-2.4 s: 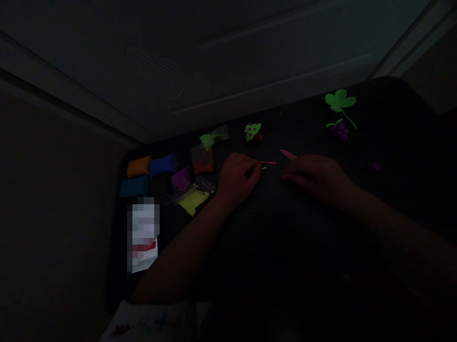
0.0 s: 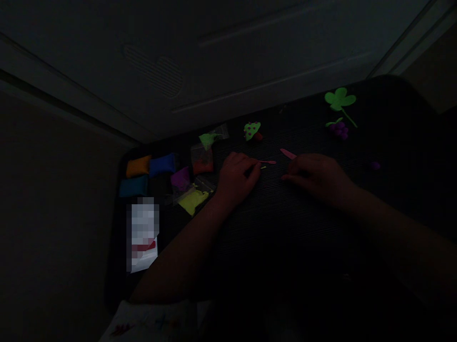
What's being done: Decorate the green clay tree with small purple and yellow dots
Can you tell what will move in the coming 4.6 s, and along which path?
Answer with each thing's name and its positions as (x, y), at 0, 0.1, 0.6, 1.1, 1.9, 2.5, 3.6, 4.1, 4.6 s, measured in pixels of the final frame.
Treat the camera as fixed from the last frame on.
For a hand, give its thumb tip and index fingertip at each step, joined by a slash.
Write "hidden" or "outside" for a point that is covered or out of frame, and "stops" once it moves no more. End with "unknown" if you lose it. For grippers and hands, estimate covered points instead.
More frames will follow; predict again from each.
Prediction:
left hand: (261, 166)/(261, 164) (261, 166)/(261, 164) (261, 166)/(262, 164) (261, 165)/(262, 165) (261, 166)/(261, 164) (262, 167)/(262, 164) (266, 179)/(269, 178) (223, 121)/(227, 111) unknown
right hand: (286, 179)/(291, 177) (286, 178)/(289, 177) (286, 177)/(285, 174) (286, 180)/(286, 171) (297, 165)/(294, 162) (288, 178)/(287, 174) (287, 175)/(285, 174) (291, 170)/(286, 172) (286, 174)/(283, 175)

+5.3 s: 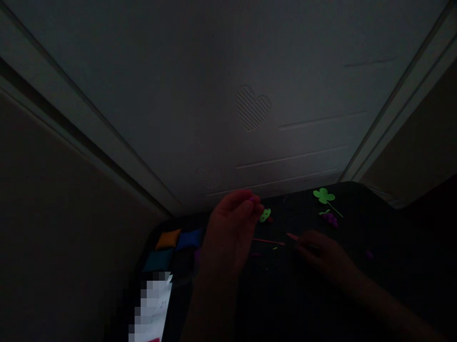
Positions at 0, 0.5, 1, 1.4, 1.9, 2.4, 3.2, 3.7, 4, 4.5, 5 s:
small purple clay piece: (253, 199) (299, 226) (302, 219) (297, 214) (304, 218) (307, 224) (305, 221) (304, 218) (303, 217) (294, 214) (293, 214)
tiny yellow-green clay speck: hidden (316, 222) (313, 219) (311, 217) (311, 216) (312, 221) (309, 219) (307, 217) (306, 217) (308, 218) (302, 219)
left hand: (251, 203)/(247, 195) (299, 233)/(291, 223) (301, 223)/(300, 215) (294, 213)/(296, 209) (302, 219)/(300, 213) (304, 230)/(300, 220) (302, 226)/(297, 216) (301, 224)/(297, 214) (301, 220)/(296, 213) (294, 217)/(290, 211) (293, 218)/(290, 209)
right hand: (301, 247)/(298, 250) (317, 225)/(316, 226) (312, 222)/(310, 223) (310, 225)/(309, 220) (314, 223)/(312, 220) (314, 223)/(312, 223) (311, 227)/(310, 224) (308, 228)/(306, 217) (309, 231)/(306, 218) (314, 228)/(311, 219) (307, 226)/(305, 220)

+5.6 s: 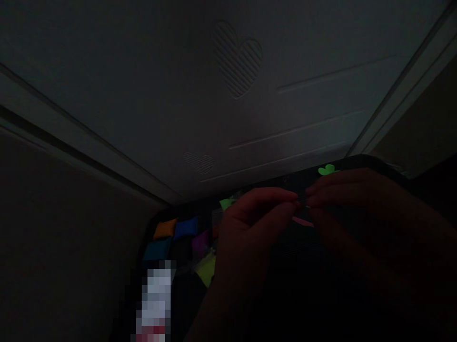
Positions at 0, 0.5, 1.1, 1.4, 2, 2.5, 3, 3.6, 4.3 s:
tiny yellow-green clay strip: hidden hidden hidden hidden hidden (282, 231) (298, 218) (328, 193) hidden
left hand: (294, 206)/(293, 197) (300, 211)/(301, 199) (297, 210)/(302, 203) (295, 215)/(302, 207) (291, 211)/(297, 208) (277, 197)/(275, 193) (273, 194)/(271, 189) (308, 214)/(303, 207) (314, 217)/(311, 210)
right hand: (317, 215)/(311, 210) (309, 214)/(302, 207) (310, 215)/(304, 208) (311, 214)/(304, 205) (309, 214)/(303, 205) (296, 212)/(289, 212) (277, 235)/(277, 238) (335, 200)/(329, 194) (332, 232)/(317, 220)

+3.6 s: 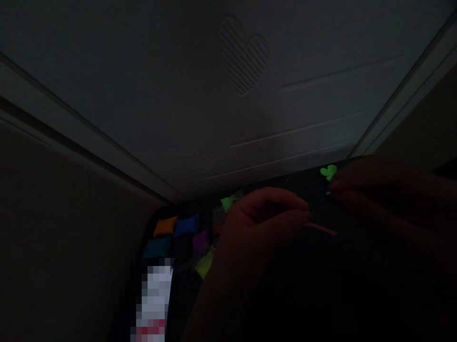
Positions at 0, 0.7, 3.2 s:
left hand: (307, 214)/(303, 207) (313, 217)/(310, 210) (312, 200)/(320, 192)
right hand: (335, 200)/(329, 195) (331, 233)/(316, 220) unknown

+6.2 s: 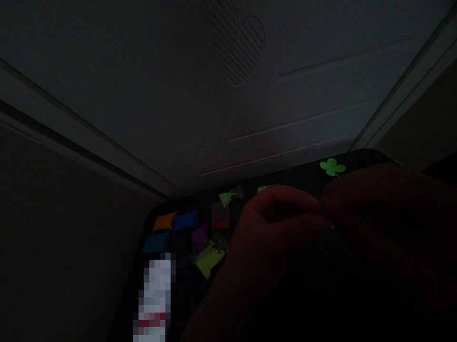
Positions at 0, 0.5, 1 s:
left hand: (331, 215)/(325, 202) (314, 192)/(323, 183) (292, 204)/(284, 193)

